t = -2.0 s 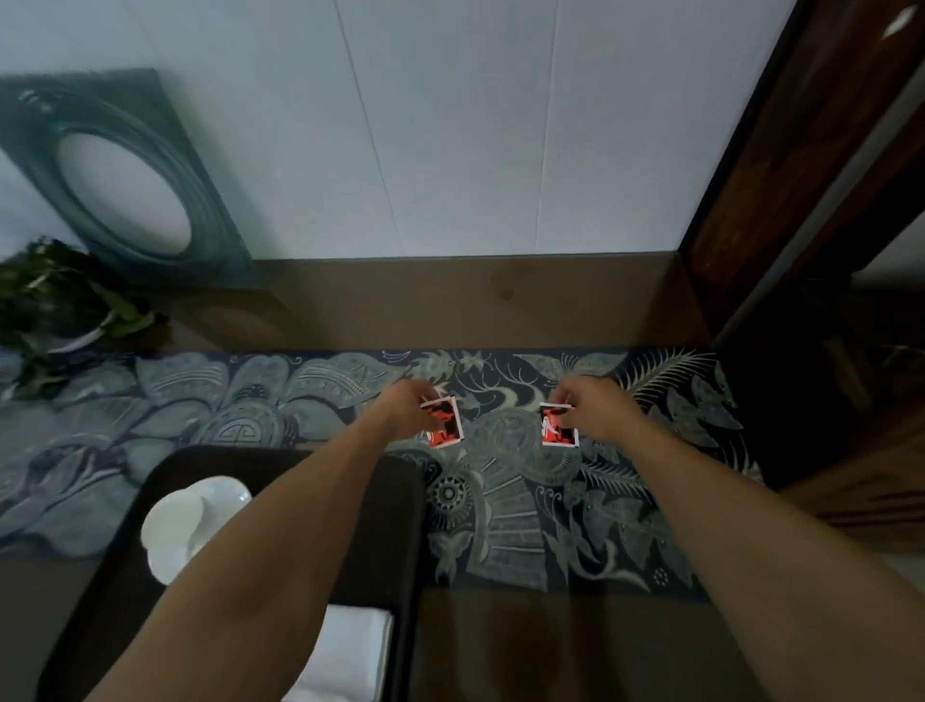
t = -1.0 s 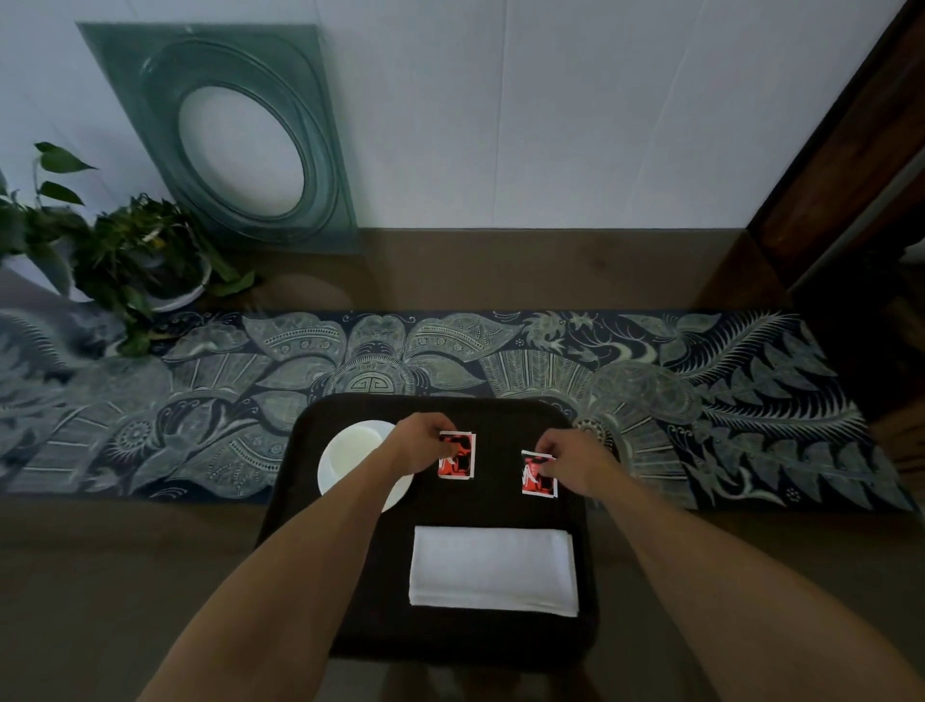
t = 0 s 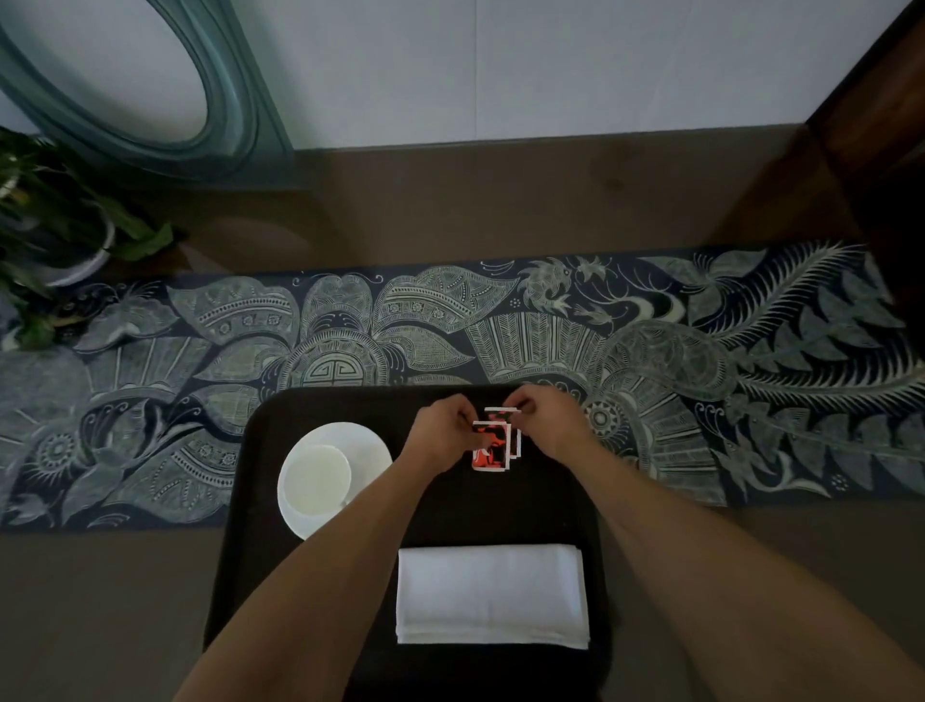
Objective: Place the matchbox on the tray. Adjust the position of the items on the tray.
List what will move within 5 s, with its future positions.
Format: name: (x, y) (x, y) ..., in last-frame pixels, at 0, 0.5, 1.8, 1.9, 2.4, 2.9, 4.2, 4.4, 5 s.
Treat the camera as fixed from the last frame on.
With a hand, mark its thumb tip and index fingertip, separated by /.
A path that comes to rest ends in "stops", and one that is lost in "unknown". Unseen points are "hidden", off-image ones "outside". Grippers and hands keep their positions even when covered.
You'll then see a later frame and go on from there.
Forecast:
left hand: (488, 444)/(473, 427) (491, 442)/(476, 426) (441, 582)/(429, 527) (426, 603)/(411, 546) (307, 624)/(292, 559) (238, 565)/(248, 494) (289, 528)/(297, 428) (295, 536)/(287, 439) (282, 525)/(303, 416)
right hand: (512, 417)/(506, 409) (514, 412)/(502, 408) (515, 558)/(514, 520) (511, 571)/(512, 533) (440, 579)/(443, 527) (362, 556)/(390, 505) (340, 544)/(387, 443) (352, 533)/(377, 430) (334, 543)/(384, 443)

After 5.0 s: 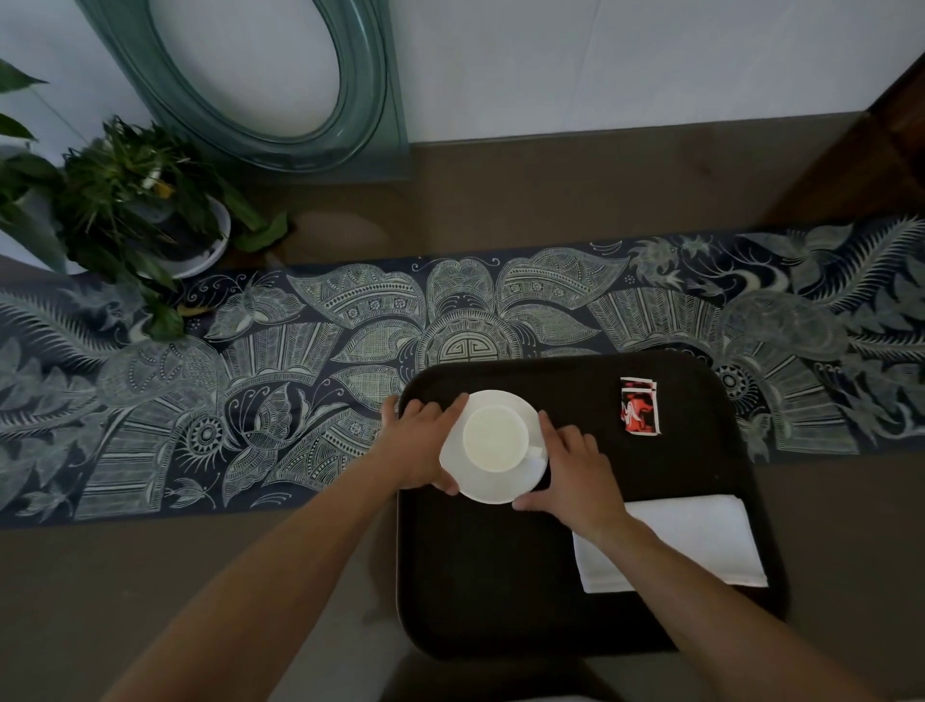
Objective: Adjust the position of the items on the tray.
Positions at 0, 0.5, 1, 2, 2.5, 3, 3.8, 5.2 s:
folded white napkin: (672, 541) (672, 541) (672, 541) (672, 541) (672, 541) (672, 541) (672, 541) (614, 548)
left hand: (458, 490)/(461, 388) (472, 491)/(448, 395) (468, 489)/(444, 393) (464, 486)/(445, 391) (451, 489)/(430, 436) (454, 535)/(439, 498) (587, 547)/(561, 505) (517, 526)/(519, 517)
right hand: (511, 504)/(542, 409) (526, 490)/(530, 393) (522, 486)/(526, 390) (520, 486)/(528, 389) (530, 493)/(548, 444) (555, 530)/(565, 486) (722, 540)/(710, 495) (686, 504)/(671, 498)

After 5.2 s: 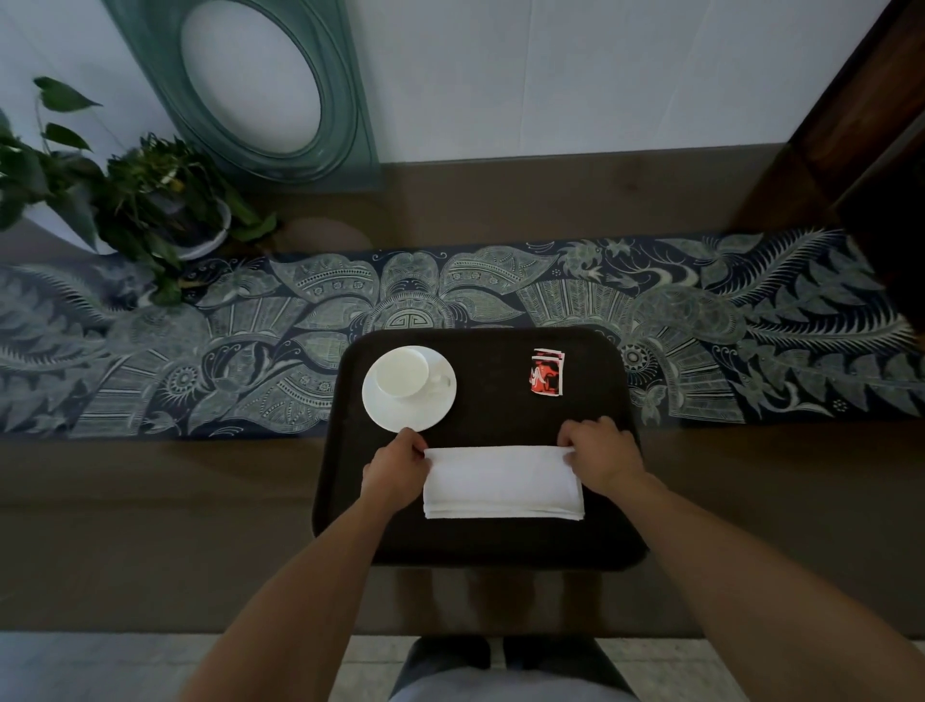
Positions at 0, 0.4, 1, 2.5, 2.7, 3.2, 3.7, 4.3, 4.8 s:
folded white napkin: (503, 482) (480, 477) (475, 475) (477, 478) (477, 478) (478, 478) (470, 482) (475, 488) (475, 488)
left hand: (421, 459)/(424, 451) (402, 454)/(398, 446) (419, 481)/(413, 468) (412, 508)/(412, 501) (410, 508)/(412, 499) (409, 505)/(408, 503) (405, 511)/(403, 503) (464, 484)/(462, 445) (425, 485)/(419, 441)
right hand: (569, 448)/(559, 444) (543, 445)/(536, 435) (519, 484)/(521, 457) (543, 529)/(537, 511) (542, 527)/(538, 509) (541, 529)/(537, 511) (523, 521)/(526, 509) (472, 485)/(480, 442) (498, 485)/(513, 435)

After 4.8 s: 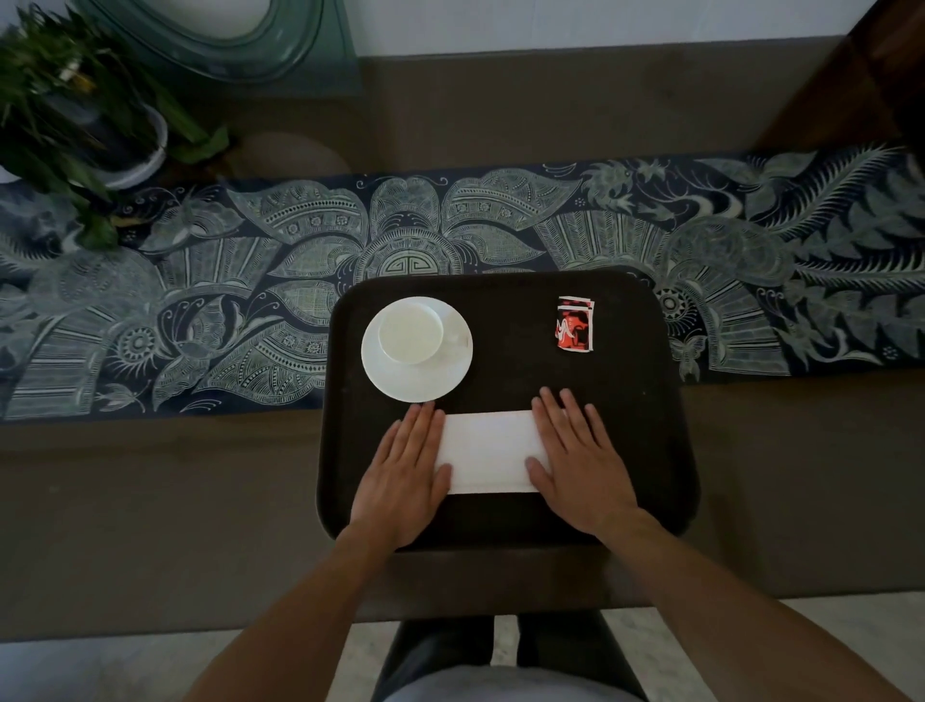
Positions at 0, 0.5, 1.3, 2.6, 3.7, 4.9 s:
red and white matchbox packet: (574, 330) (574, 330) (574, 330) (574, 330) (575, 330) (553, 330)
left hand: (445, 460)/(433, 410) (471, 459)/(465, 415) (437, 459)/(429, 412) (535, 400)/(522, 374) (566, 351)/(565, 281) (552, 346)/(538, 306)
right hand: (527, 456)/(541, 399) (503, 455)/(508, 401) (527, 448)/(544, 396) (638, 382)/(635, 374) (581, 352)/(588, 286) (570, 347)/(565, 296)

